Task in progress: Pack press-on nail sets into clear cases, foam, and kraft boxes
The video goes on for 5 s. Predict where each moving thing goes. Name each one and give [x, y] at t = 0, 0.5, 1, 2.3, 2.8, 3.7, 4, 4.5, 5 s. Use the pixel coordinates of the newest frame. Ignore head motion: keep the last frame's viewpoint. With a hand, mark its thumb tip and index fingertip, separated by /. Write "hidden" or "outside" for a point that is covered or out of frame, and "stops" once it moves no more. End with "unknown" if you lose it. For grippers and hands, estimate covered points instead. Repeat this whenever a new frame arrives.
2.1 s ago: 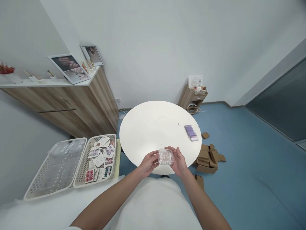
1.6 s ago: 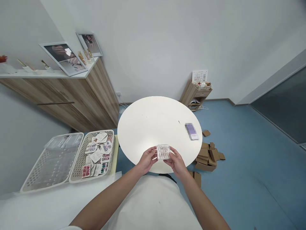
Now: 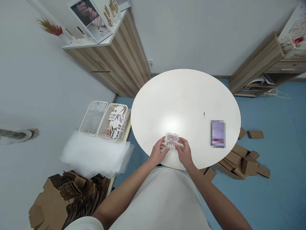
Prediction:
clear press-on nail case: [172, 141] [147, 130] [137, 120] [136, 117] stops
white foam sheet: [96, 155] [96, 155] [96, 155] [96, 155] [96, 155] [96, 155] [87, 152] [85, 152] [85, 155]
left hand: [168, 149]/[165, 137] [144, 138]/[143, 128] [135, 127]/[134, 119] [130, 146]/[129, 141] [107, 170]/[105, 166] [101, 154]/[103, 154] [101, 154]/[105, 153] [96, 160]/[101, 159] [97, 162]/[101, 161]
right hand: [177, 145]/[179, 139] [151, 133]/[154, 129] [138, 123]/[142, 119] [141, 139]/[145, 131] [117, 163]/[117, 158] [105, 156]/[106, 148] [106, 162]/[101, 156] [100, 153]/[98, 149] [100, 150]/[96, 151]

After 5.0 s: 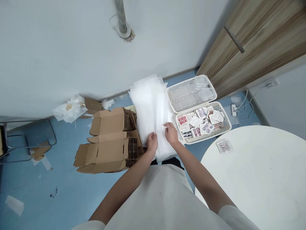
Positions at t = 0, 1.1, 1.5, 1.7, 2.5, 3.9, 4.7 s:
clear press-on nail case: [225, 146] [225, 146] [225, 146] [225, 146] [225, 146] [225, 146] [228, 153]
white foam sheet: [153, 118] [193, 184] [226, 218] [236, 224] [238, 210] stops
left hand: [155, 134]/[155, 133] [180, 170]/[175, 153] [208, 198]/[209, 179] [217, 200]/[223, 189] [216, 196]/[223, 190] [217, 158]/[219, 150] [224, 150]/[224, 140]
right hand: [167, 130]/[163, 125] [220, 214]/[227, 203] outside outside [233, 229]/[246, 228] [224, 188]/[231, 181] [225, 162]/[233, 159]

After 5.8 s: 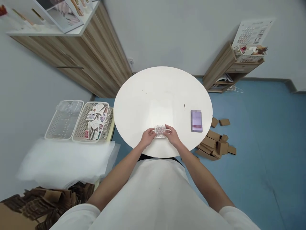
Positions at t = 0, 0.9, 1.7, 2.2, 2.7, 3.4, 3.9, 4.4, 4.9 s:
left hand: [156, 134]/[155, 130] [156, 140]/[155, 133] [150, 139]/[152, 140] [152, 133]/[154, 127] [155, 140]/[159, 134] [154, 145]/[155, 141] [153, 136]/[153, 137] [152, 133]/[151, 135] [151, 135]/[155, 131]
right hand: [164, 133]/[165, 126] [165, 142]/[164, 134] [167, 145]/[167, 142] [170, 138]/[168, 134] [163, 140]/[162, 136] [161, 146]/[161, 143] [164, 137]/[162, 134] [166, 134]/[163, 131] [167, 136]/[162, 135]

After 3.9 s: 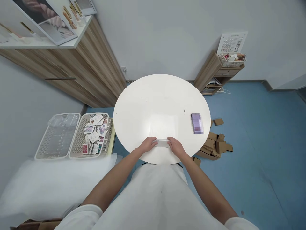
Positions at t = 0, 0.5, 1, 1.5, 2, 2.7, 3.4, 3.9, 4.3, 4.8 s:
white foam sheet: [162, 132] [162, 133] [162, 134] [162, 137] [160, 140] [160, 138] [162, 137] [162, 140] [156, 138] [156, 138]
left hand: [158, 143]/[158, 143] [156, 140]/[155, 142] [156, 141]/[159, 137] [159, 151]/[162, 144] [158, 149]/[159, 147] [150, 141]/[148, 145] [161, 150]/[164, 142] [161, 153]/[166, 144] [159, 152]/[162, 140] [154, 151]/[150, 140]
right hand: [169, 142]/[166, 140] [170, 139]/[166, 136] [172, 141]/[166, 140] [166, 151]/[164, 144] [165, 149]/[165, 147] [168, 138]/[168, 138] [170, 140]/[177, 133] [172, 142]/[173, 142] [163, 144]/[161, 141] [161, 146]/[161, 137]

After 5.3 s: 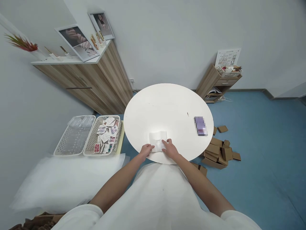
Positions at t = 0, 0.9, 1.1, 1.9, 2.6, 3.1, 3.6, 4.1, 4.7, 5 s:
white foam sheet: [158, 142] [162, 142] [162, 141] [162, 141] [163, 146] [163, 143] [164, 142] [164, 142] [147, 135] [136, 128]
left hand: [153, 146]/[152, 147] [162, 149]/[162, 146] [163, 149]/[163, 144] [163, 148]/[162, 141] [162, 146]/[164, 146] [162, 146]/[160, 142] [161, 144]/[155, 140] [159, 144]/[157, 143] [145, 141]/[142, 138] [134, 135]/[132, 131]
right hand: [163, 150]/[162, 141] [164, 144]/[163, 140] [164, 144]/[163, 141] [163, 152]/[161, 142] [163, 153]/[164, 150] [163, 140]/[165, 141] [173, 147]/[174, 140] [170, 149]/[169, 143] [150, 144]/[151, 136] [139, 138]/[140, 130]

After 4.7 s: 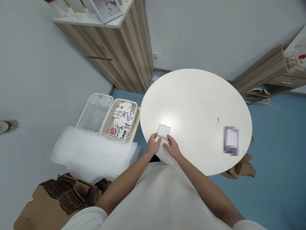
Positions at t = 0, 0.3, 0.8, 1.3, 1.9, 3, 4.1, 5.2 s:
white foam sheet: [164, 132] [153, 121] [149, 115] stops
flat kraft box blank: [36, 214] [36, 214] [36, 214] [36, 214] [36, 214] [36, 214] outside [67, 210]
left hand: [160, 139]/[157, 133] [149, 129]/[148, 123] [146, 124]/[146, 118] [147, 129]/[143, 120] [157, 151]/[151, 138] outside outside outside
right hand: [165, 144]/[167, 135] [155, 134]/[156, 124] [151, 128]/[153, 118] [156, 133]/[160, 124] [168, 150]/[167, 141] [73, 225]/[67, 219] outside outside/[56, 213]

